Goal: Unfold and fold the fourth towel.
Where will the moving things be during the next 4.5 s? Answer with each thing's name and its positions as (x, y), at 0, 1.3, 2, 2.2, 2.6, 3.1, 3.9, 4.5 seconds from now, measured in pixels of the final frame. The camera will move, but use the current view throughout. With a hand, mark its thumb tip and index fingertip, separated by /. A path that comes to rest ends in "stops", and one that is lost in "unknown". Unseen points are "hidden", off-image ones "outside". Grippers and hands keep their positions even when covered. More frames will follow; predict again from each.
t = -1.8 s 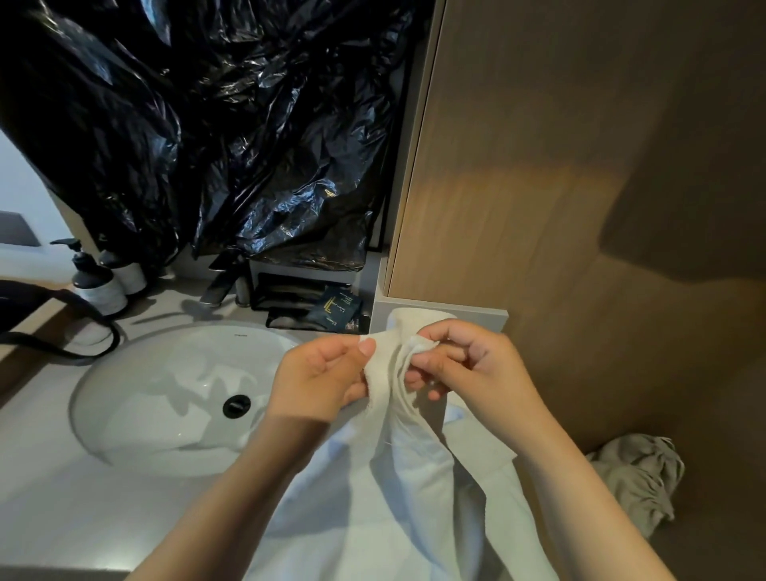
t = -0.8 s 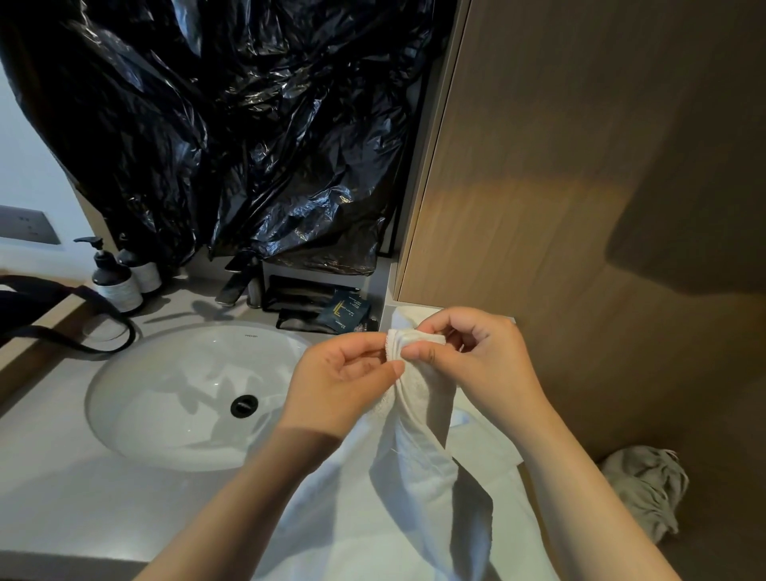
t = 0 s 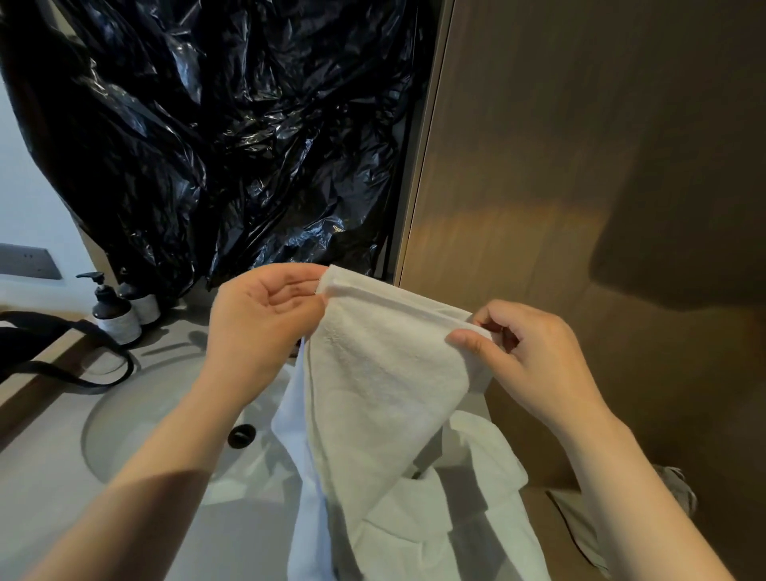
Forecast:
white towel: (371, 407) (414, 398) (449, 383) (451, 387) (426, 448) (413, 533) (408, 519) (406, 516)
left hand: (326, 303)/(332, 272) (397, 329)/(386, 317) (337, 394)/(339, 390) (327, 392)/(327, 388) (330, 384)/(272, 402) (359, 466)/(331, 479) (310, 446)/(290, 474) (305, 445)/(278, 484)
right hand: (453, 333)/(467, 342) (426, 281)/(422, 295) (525, 255)/(511, 271) (543, 266)/(530, 281) (585, 319)/(572, 338) (547, 461)/(544, 479) (538, 447)/(538, 464) (531, 432)/(531, 447)

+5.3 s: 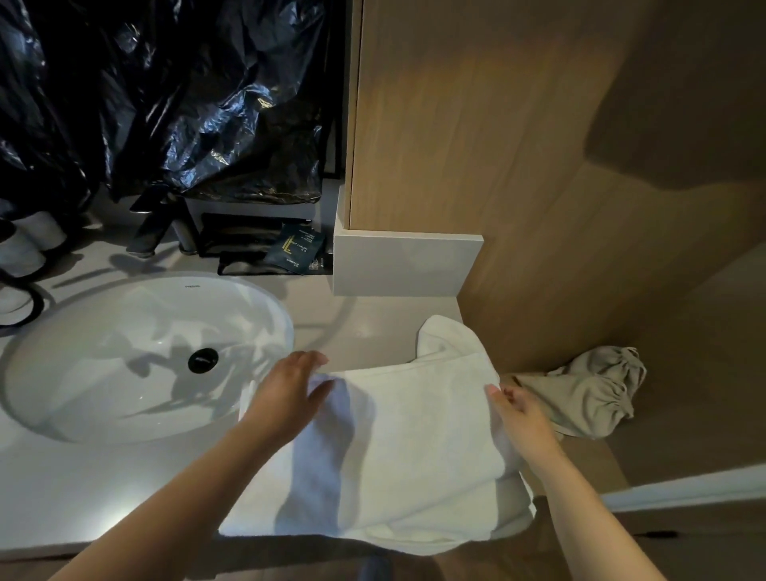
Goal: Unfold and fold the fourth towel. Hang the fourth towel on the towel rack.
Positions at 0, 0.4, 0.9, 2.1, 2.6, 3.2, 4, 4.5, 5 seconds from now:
white towel: (371, 449) (389, 456) (394, 458) (268, 446) (310, 353) outside hidden hidden hidden
left hand: (328, 382)/(321, 361) (435, 381)/(422, 351) (429, 383)/(416, 369) (282, 344)/(264, 351) (289, 222)/(267, 240) unknown
right hand: (487, 385)/(489, 394) (510, 436)/(511, 464) (496, 450)/(501, 468) (369, 408)/(368, 409) (456, 252)/(444, 261) unknown

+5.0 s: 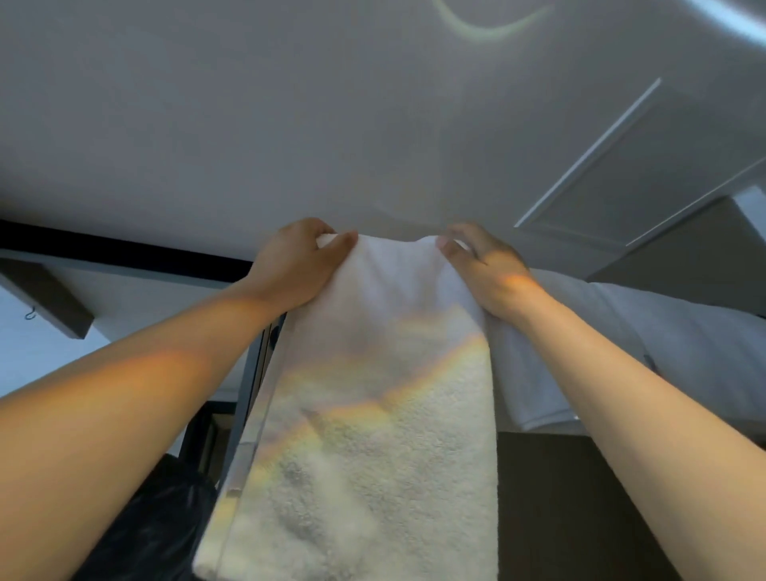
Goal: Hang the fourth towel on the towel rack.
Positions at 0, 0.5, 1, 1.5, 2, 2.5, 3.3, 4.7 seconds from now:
white towel: (377, 413) (387, 413) (400, 417) (390, 418) (413, 335) (404, 346) (393, 315) (382, 325)
left hand: (349, 227)/(337, 246) (352, 222)/(334, 257) (350, 278)/(309, 256) (340, 277)/(309, 238) (332, 215)/(315, 223) (335, 268)/(306, 269) (338, 238)/(303, 239) (325, 359)/(328, 371)
right hand: (443, 240)/(445, 234) (446, 239)/(443, 238) (417, 246)/(413, 251) (475, 305)/(490, 321) (456, 234)/(460, 237) (451, 256)/(463, 275) (454, 254)/(484, 270) (454, 379)/(442, 391)

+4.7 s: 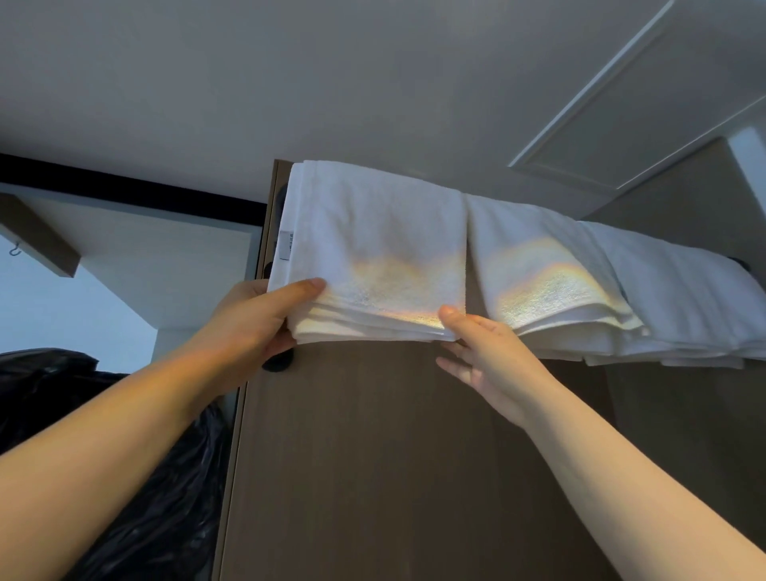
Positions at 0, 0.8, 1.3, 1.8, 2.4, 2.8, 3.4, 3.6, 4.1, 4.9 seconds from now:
white towel: (373, 254) (356, 243) (354, 243) (350, 246) (373, 254) (371, 255) (365, 256) (366, 256) (380, 248) (382, 265)
left hand: (320, 284)/(323, 296) (297, 322)/(318, 320) (274, 258)/(285, 272) (268, 243)/(291, 261) (316, 150)/(300, 154) (316, 151)/(284, 158) (293, 146)/(289, 160) (292, 141)/(287, 157) (299, 139)/(288, 121) (323, 245)/(321, 263)
right hand: (440, 303)/(429, 317) (329, 324)/(336, 283) (334, 300)/(336, 297) (320, 305)/(319, 310) (429, 189)/(428, 179) (435, 190)/(445, 181) (440, 194)/(449, 193) (450, 203)/(463, 233) (455, 189)/(464, 201) (439, 254)/(438, 270)

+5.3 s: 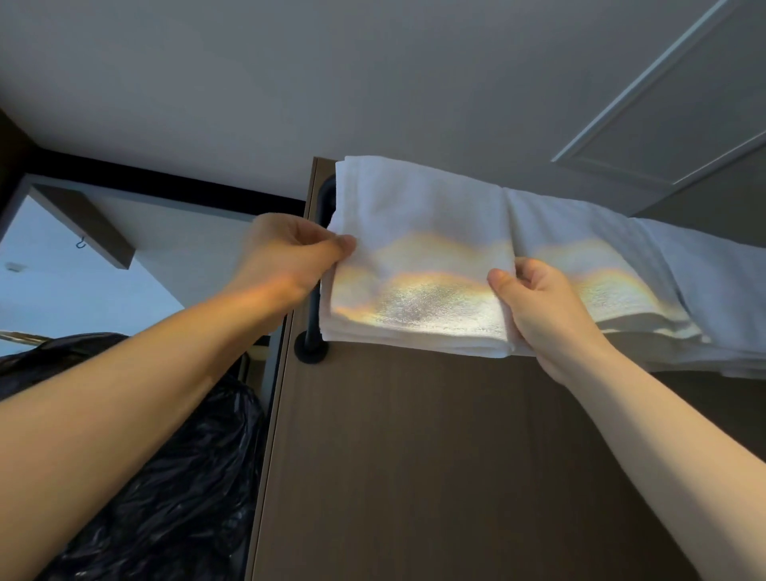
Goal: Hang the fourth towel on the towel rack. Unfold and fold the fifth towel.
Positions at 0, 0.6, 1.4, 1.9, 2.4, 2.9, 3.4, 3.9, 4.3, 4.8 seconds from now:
white towel: (419, 258) (413, 259) (416, 254) (412, 248) (417, 277) hidden hidden hidden hidden hidden
left hand: (349, 233)/(347, 245) (357, 290)/(355, 295) (359, 273)/(358, 284) (357, 268)/(319, 249) (326, 562)/(320, 510) outside unknown
right hand: (488, 269)/(480, 270) (457, 281)/(494, 220) (420, 178)/(442, 194) (446, 216)/(457, 184) (463, 554)/(458, 524) outside unknown

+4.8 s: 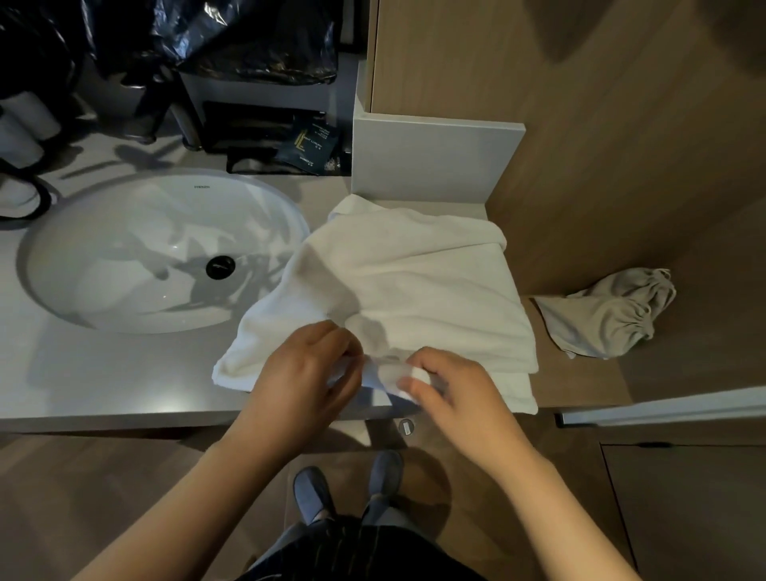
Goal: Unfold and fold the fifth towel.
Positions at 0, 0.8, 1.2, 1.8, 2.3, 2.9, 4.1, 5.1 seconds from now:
white towel: (395, 305) (417, 281) (406, 273) (408, 276) (395, 287) (420, 272) (417, 269) (430, 270)
left hand: (356, 364)/(354, 363) (389, 282)/(372, 271) (407, 333)/(393, 302) (391, 316)/(367, 282) (276, 256)/(307, 250) (401, 303)/(380, 255) (406, 253)/(410, 191) (405, 219)/(394, 151)
right hand: (397, 377)/(400, 380) (453, 266)/(443, 280) (439, 244)/(434, 267) (424, 251)/(422, 267) (427, 272)/(438, 289) (452, 245)/(447, 270) (454, 236)/(443, 246) (464, 201)/(459, 222)

